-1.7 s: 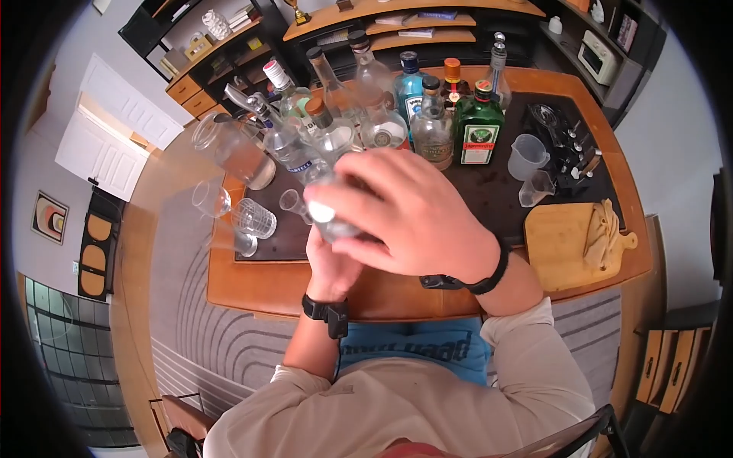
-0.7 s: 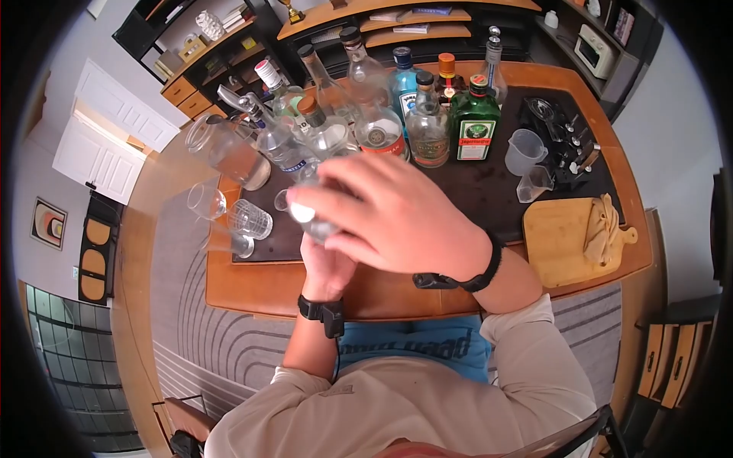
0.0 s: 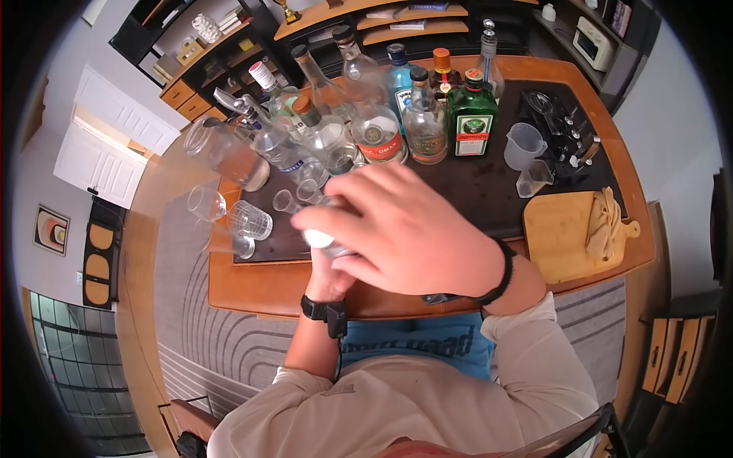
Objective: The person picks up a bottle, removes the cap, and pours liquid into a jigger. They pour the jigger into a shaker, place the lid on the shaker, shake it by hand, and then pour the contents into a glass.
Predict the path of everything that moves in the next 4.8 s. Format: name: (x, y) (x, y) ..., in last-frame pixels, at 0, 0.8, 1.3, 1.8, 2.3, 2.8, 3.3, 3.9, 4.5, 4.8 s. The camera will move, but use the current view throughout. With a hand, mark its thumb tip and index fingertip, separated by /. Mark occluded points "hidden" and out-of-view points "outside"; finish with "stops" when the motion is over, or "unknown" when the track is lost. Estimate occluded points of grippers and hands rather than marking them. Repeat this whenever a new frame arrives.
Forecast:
stainless steel cocktail shaker: (332, 232) (321, 196) (336, 192) (339, 181) (355, 174) (348, 168) (351, 175) (349, 176) (346, 173) (349, 165)
left hand: (317, 215)/(347, 196) (295, 219)/(332, 191) (282, 222)/(335, 194) (298, 210)/(357, 192) (305, 207)/(361, 200) (294, 206)/(345, 196) (301, 207)/(352, 196) (302, 212)/(346, 200) (298, 209)/(345, 193) (281, 213)/(328, 186)
right hand: (349, 248)/(315, 206) (331, 225)/(301, 179) (334, 223)/(315, 164) (341, 198)/(322, 141) (352, 178)/(338, 122) (344, 182)/(332, 122) (350, 181)/(333, 127) (350, 182)/(330, 126) (346, 187)/(328, 129) (349, 187)/(335, 123)

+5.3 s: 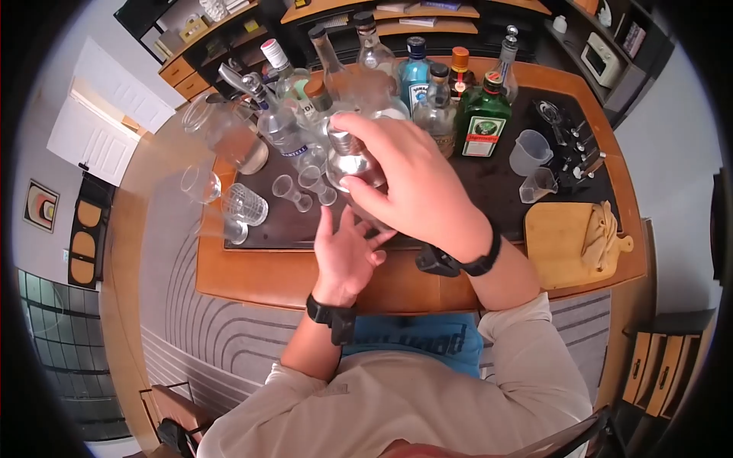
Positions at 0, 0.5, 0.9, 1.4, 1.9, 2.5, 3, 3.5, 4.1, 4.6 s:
stainless steel cocktail shaker: (357, 173) (363, 169) (367, 172) (381, 165) (375, 166) (371, 162) (364, 160) (367, 157) (379, 150) (371, 163)
left hand: (315, 201)/(361, 191) (308, 197)/(350, 184) (323, 195)/(360, 185) (312, 198)/(356, 176) (329, 194)/(364, 187) (318, 193)/(355, 184) (312, 194)/(359, 182) (313, 191)/(357, 182) (309, 185)/(360, 175) (315, 190)/(362, 176)
right hand: (362, 180)/(346, 124) (369, 180)/(351, 118) (369, 176)/(361, 120) (387, 180)/(384, 111) (379, 165)/(369, 105) (381, 177)/(369, 115) (377, 177)/(372, 119) (377, 171)/(371, 112) (388, 174)/(393, 114) (389, 174)/(385, 115)

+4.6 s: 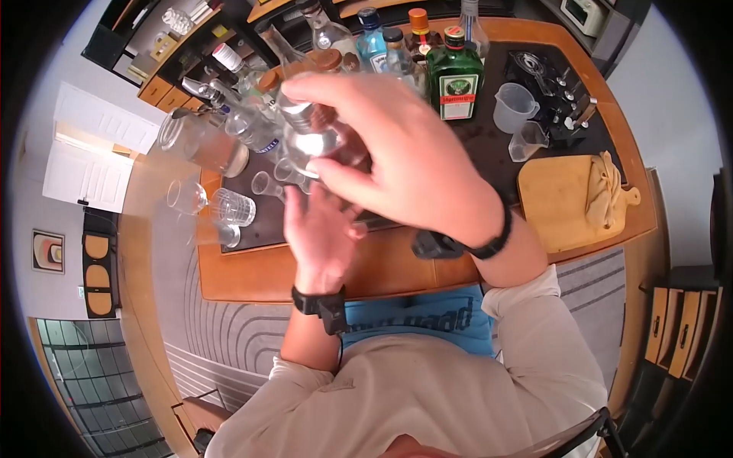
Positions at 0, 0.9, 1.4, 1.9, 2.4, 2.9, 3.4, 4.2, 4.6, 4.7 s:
stainless steel cocktail shaker: (322, 145) (328, 148) (328, 147) (332, 144) (346, 125) (328, 145) (329, 145) (332, 144) (361, 135) (322, 145)
left hand: (280, 184)/(328, 159) (297, 182)/(343, 170) (301, 185)/(344, 174) (291, 188)/(334, 174) (245, 196)/(293, 151) (304, 183)/(343, 169) (306, 180)/(344, 165) (307, 187)/(340, 173) (256, 191)/(293, 153) (289, 188)/(321, 167)
right hand: (330, 154)/(300, 94) (327, 154)/(306, 93) (324, 158)/(299, 95) (328, 155)/(303, 91) (339, 167)/(319, 60) (334, 154)/(298, 93) (329, 153)/(297, 95) (322, 151)/(293, 91) (333, 187)/(312, 90) (319, 170)/(289, 104)

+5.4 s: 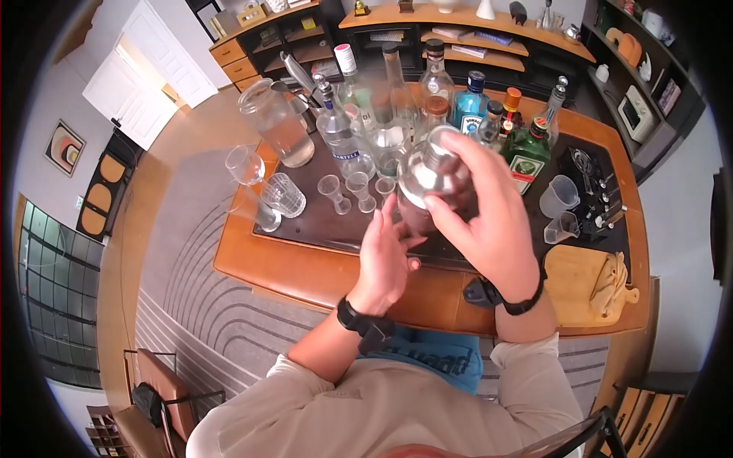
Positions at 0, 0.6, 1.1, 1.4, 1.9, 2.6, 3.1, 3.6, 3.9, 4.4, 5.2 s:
stainless steel cocktail shaker: (431, 182) (470, 197) (425, 191) (430, 183) (425, 192) (419, 189) (410, 197) (406, 195) (406, 191) (407, 185) (416, 176)
left hand: (375, 205)/(395, 195) (366, 203)/(386, 176) (397, 213)/(424, 212) (381, 199)/(413, 191) (393, 207)/(424, 208) (388, 199)/(428, 199) (390, 206)/(425, 208) (359, 202)/(402, 190) (382, 209)/(422, 213) (372, 205)/(409, 193) (374, 200)/(407, 196)
right hand: (436, 203)/(447, 143) (446, 232)/(479, 168) (427, 203)/(424, 151) (433, 207)/(441, 149) (429, 200)/(428, 150) (429, 206)/(431, 152) (421, 211)/(421, 160) (425, 227)/(437, 171) (419, 207)/(421, 159) (420, 203)/(425, 159) (429, 188)/(436, 143)

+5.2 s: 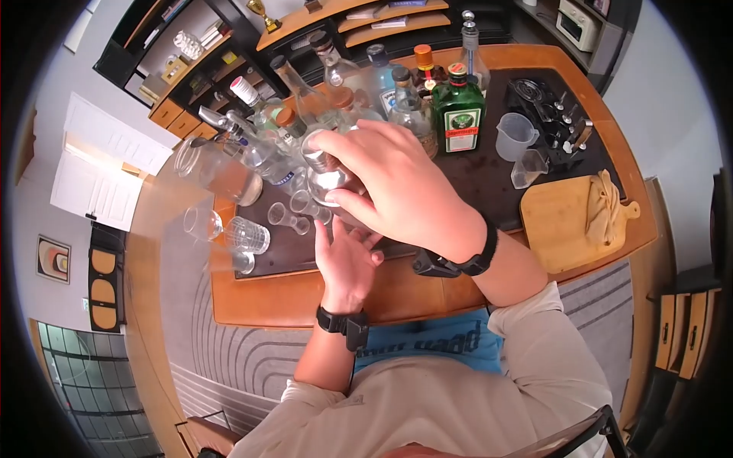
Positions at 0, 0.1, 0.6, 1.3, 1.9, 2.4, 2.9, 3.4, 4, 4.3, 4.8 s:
stainless steel cocktail shaker: (336, 181) (333, 185) (325, 183) (327, 174) (341, 201) (330, 206) (328, 197) (347, 216) (325, 194) (329, 194) (326, 211)
left hand: (310, 217)/(349, 198) (313, 217)/(350, 199) (301, 217)/(342, 193) (293, 207)/(334, 186) (271, 227)/(315, 183) (320, 224)/(361, 207) (302, 221)/(349, 197) (263, 238)/(307, 192) (301, 229)/(345, 201) (311, 223)/(356, 203) (259, 242)/(305, 191)
right hand: (338, 193)/(320, 147) (335, 198)/(315, 153) (329, 205)/(303, 158) (336, 199)/(318, 140) (330, 240)/(322, 185) (328, 229)/(306, 185) (328, 218)/(309, 167) (334, 256)/(339, 200) (332, 220)/(315, 172) (332, 210)/(317, 171) (330, 243)/(336, 202)

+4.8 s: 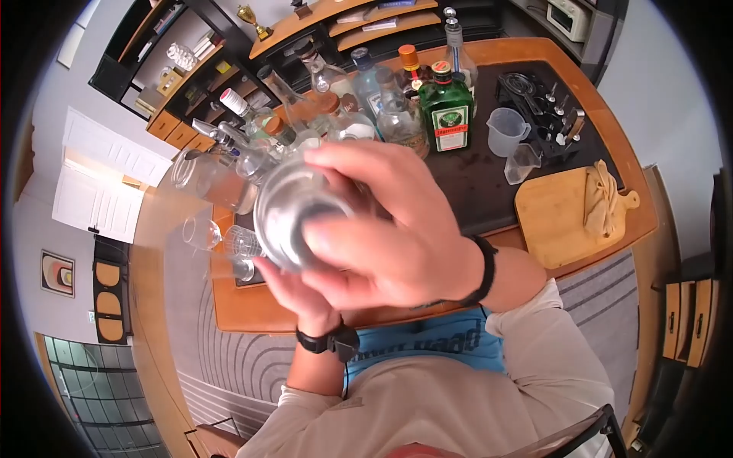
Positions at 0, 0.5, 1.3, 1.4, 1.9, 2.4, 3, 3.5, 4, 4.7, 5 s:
stainless steel cocktail shaker: (309, 218) (324, 187) (321, 190) (300, 205) (321, 187) (303, 203) (309, 198) (329, 194) (324, 190) (322, 231) (334, 181)
left hand: (251, 250)/(294, 198) (313, 226)/(359, 212) (313, 225)/(360, 211) (288, 234)/(320, 202) (311, 226)/(358, 211) (285, 228)/(321, 198) (264, 237)/(308, 191) (316, 221)/(361, 209) (301, 220)/(347, 206) (267, 239)/(304, 195) (313, 227)/(360, 213)
right hand: (309, 249)/(302, 210) (322, 202)/(305, 159) (315, 207)/(298, 164) (308, 229)/(287, 190) (315, 203)/(299, 153) (311, 228)/(281, 188) (313, 228)/(284, 187) (326, 208)/(301, 166) (325, 209)/(306, 166) (326, 265)/(302, 253) (331, 194)/(319, 150)

